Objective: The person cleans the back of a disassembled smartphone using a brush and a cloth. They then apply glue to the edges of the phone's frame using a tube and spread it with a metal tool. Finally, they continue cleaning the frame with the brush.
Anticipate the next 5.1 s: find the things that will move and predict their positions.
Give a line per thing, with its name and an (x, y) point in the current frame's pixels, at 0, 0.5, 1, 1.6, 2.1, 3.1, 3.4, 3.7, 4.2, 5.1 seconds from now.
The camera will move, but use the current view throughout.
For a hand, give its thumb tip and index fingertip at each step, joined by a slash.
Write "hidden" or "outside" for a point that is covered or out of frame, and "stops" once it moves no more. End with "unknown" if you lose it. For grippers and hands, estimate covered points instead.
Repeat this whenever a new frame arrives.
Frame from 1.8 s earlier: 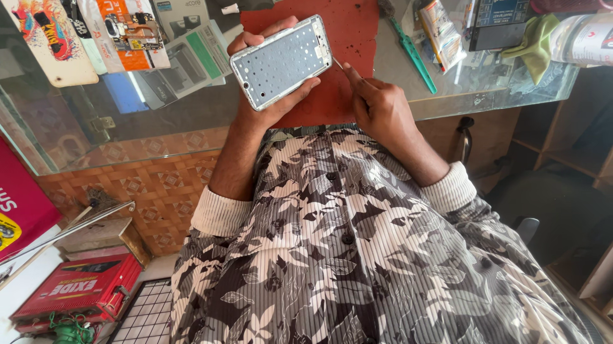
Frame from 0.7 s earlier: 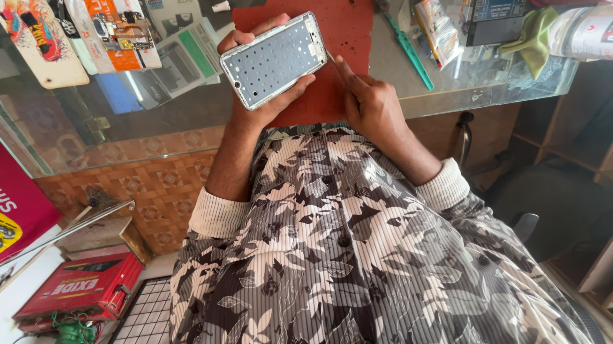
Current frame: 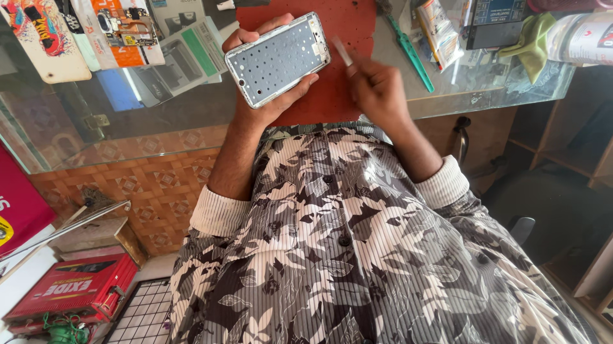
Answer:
metal tweezers: (352, 71) (385, 64) (363, 65) (358, 58) (359, 61) (364, 82) (366, 85) (358, 79) (357, 72) (363, 80)
right hand: (355, 70)/(344, 45) (365, 51)/(367, 55) (351, 47)/(352, 44) (332, 31)/(331, 27) (340, 39)/(346, 43) (346, 61)/(355, 66) (344, 60)/(353, 66) (342, 58)/(353, 63) (332, 43)/(344, 48) (341, 58)/(350, 64)

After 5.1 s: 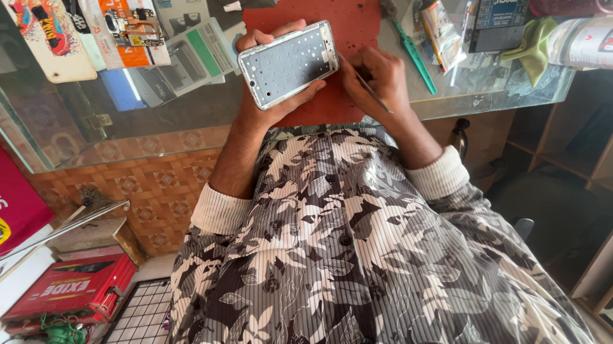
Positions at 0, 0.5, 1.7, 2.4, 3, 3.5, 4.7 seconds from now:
metal tweezers: (365, 83) (364, 96) (356, 63) (372, 62) (377, 69) (389, 58) (389, 58)
green toothbrush: (410, 50) (410, 50) (410, 50) (410, 50) (410, 50) (411, 39) (350, 65)
left hand: (323, 84)/(275, 43) (323, 84)/(276, 42) (322, 88)/(275, 44) (301, 71)/(268, 37) (300, 67)/(268, 36) (296, 62)/(270, 35) (293, 57)/(269, 31)
right hand: (343, 61)/(353, 67) (347, 73)/(358, 77) (333, 32)/(343, 38) (365, 42)/(369, 41) (397, 52)/(387, 58) (420, 37)/(426, 12) (351, 68)/(342, 23)

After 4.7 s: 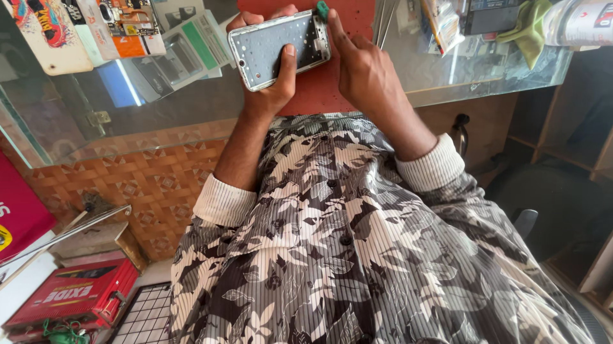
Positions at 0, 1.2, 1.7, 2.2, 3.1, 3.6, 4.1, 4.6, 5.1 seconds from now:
smartphone frame: (280, 50) (287, 55) (286, 53) (286, 52) (274, 40) (266, 26) (306, 57) (289, 55) (293, 55)
green toothbrush: (343, 46) (328, 34) (320, 37) (327, 52) (344, 110) (404, 36) stops
small grimy squeeze bottle with nozzle: hidden hidden hidden hidden hidden hidden outside (347, 46) (349, 42)
left hand: (289, 49)/(264, 22) (283, 23)/(265, 5) (283, 21)/(266, 4) (281, 19)/outside (262, 13)/outside (252, 48)/(221, 36) (305, 67)/(282, 60) (294, 54)/(268, 23) (295, 56)/(270, 15)
right hand: (348, 59)/(337, 13) (330, 42)/outside (318, 47)/(310, 4) (337, 64)/(315, 23) (346, 119)/(327, 80) (408, 29)/(416, 5) outside (343, 56)/(352, 17) (342, 53)/(355, 20)

